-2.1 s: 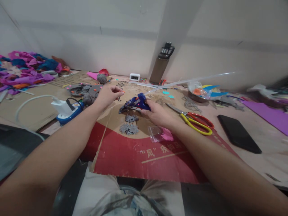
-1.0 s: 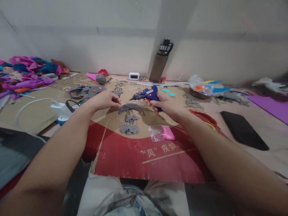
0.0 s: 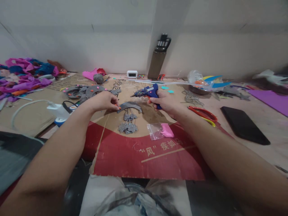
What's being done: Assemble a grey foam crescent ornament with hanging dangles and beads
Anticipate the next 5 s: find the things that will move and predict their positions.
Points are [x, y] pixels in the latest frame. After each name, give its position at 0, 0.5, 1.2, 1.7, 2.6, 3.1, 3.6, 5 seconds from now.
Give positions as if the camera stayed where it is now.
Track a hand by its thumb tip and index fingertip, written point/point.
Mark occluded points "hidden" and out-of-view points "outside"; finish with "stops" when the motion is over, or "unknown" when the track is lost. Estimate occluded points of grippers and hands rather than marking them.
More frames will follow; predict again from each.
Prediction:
blue hot glue gun: [149, 92] [150, 91] [150, 92] [150, 92] [149, 92] [149, 93] [149, 92] [141, 97]
left hand: [118, 109]/[117, 109] [119, 105]/[119, 105] [119, 108]/[117, 108] [119, 107]/[117, 107] [120, 109]/[117, 109] [119, 108]/[118, 108] [120, 102]/[120, 104] [121, 101]/[120, 100]
right hand: [150, 99]/[151, 98] [150, 99]/[152, 97] [150, 100]/[151, 97] [150, 100]/[151, 98] [149, 100]/[149, 99] [149, 100]/[149, 99] [149, 100]/[149, 98] [142, 105]/[142, 100]

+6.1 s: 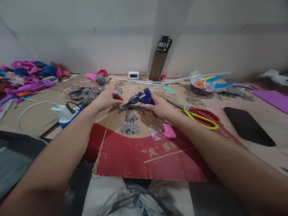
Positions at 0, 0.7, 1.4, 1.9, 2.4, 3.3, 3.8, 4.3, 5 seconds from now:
blue hot glue gun: [143, 97] [142, 97] [143, 96] [145, 96] [145, 97] [142, 97] [146, 95] [148, 95] [149, 94]
right hand: [143, 104]/[144, 102] [143, 105]/[144, 102] [145, 104]/[143, 97] [146, 103]/[146, 102] [145, 104]/[145, 103] [145, 105]/[143, 102] [147, 104]/[147, 102] [148, 103]/[149, 102] [149, 102]/[149, 102]

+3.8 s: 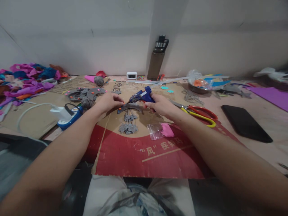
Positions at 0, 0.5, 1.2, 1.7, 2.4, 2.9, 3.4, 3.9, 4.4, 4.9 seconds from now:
blue hot glue gun: [144, 95] [146, 95] [146, 94] [147, 93] [149, 87] [154, 75] [149, 73] [149, 74] [149, 79] [166, 71]
left hand: [125, 105]/[124, 105] [125, 105]/[124, 105] [124, 102]/[123, 103] [126, 102]/[122, 104] [120, 87]/[118, 93] [160, 98]/[155, 95] [158, 95]/[155, 91] [157, 98]/[157, 93] [158, 99]/[155, 99] [153, 99]/[152, 99]
right hand: [145, 104]/[145, 102] [146, 103]/[146, 102] [147, 102]/[147, 101] [147, 101]/[147, 100] [148, 94]/[149, 92] [154, 84]/[151, 81] [165, 76]/[164, 69] [177, 72]/[171, 74] [169, 70]/[164, 75] [157, 84]/[158, 82]

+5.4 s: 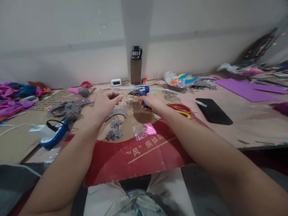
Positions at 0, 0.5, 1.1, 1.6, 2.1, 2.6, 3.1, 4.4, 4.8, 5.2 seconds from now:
blue hot glue gun: [141, 92] [137, 101] [137, 103] stops
clear bag of pink clay: [144, 131] [144, 131] [142, 130] [125, 92] [126, 97] [127, 98] [128, 100] [126, 102] [128, 101] [128, 100]
left hand: [122, 95]/[122, 98] [124, 97]/[123, 100] [115, 90]/[116, 93] [125, 95]/[128, 97] [129, 101]/[128, 102] [128, 102]/[126, 103] [126, 98]/[121, 97] [130, 101]/[128, 109] [127, 99]/[123, 106] [127, 100]/[125, 110]
right hand: [141, 98]/[140, 101] [138, 99]/[141, 100] [145, 133]/[143, 132] [130, 89]/[129, 91] [136, 89]/[136, 88] [133, 89]/[136, 94] [131, 93]/[134, 98] [125, 100]/[130, 109] [131, 94]/[135, 105] [132, 101]/[130, 102]

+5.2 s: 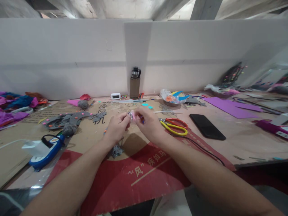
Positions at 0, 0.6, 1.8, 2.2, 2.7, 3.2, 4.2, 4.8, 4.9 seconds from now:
clear bag of pink clay: [132, 116] [132, 113] [133, 112] [131, 114] [130, 114] [129, 111] [144, 148] stops
left hand: [131, 116]/[129, 125] [127, 109]/[130, 112] [130, 112]/[129, 111] [130, 112]/[128, 113] [128, 111]/[126, 112] [125, 110]/[122, 111] [134, 114]/[134, 116] [134, 114]/[134, 116] [134, 115]/[136, 115]
right hand: [136, 117]/[134, 118] [141, 113]/[135, 115] [132, 114]/[134, 120] [129, 117]/[128, 118] [131, 116]/[131, 119] [139, 107]/[140, 108] [134, 116]/[132, 116] [133, 116]/[129, 110] [134, 114]/[129, 112]

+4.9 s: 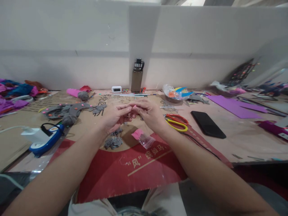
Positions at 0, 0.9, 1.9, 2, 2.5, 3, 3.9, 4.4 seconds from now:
small pink clay ball: [134, 107] hidden hidden hidden [115, 117] [128, 130] stops
right hand: [134, 107]/[128, 105] [108, 122]/[111, 101] [103, 138]/[104, 110] [102, 137]/[102, 110] [117, 116]/[116, 115] [133, 130]/[125, 132] [132, 129]/[124, 132] [141, 129]/[135, 124]

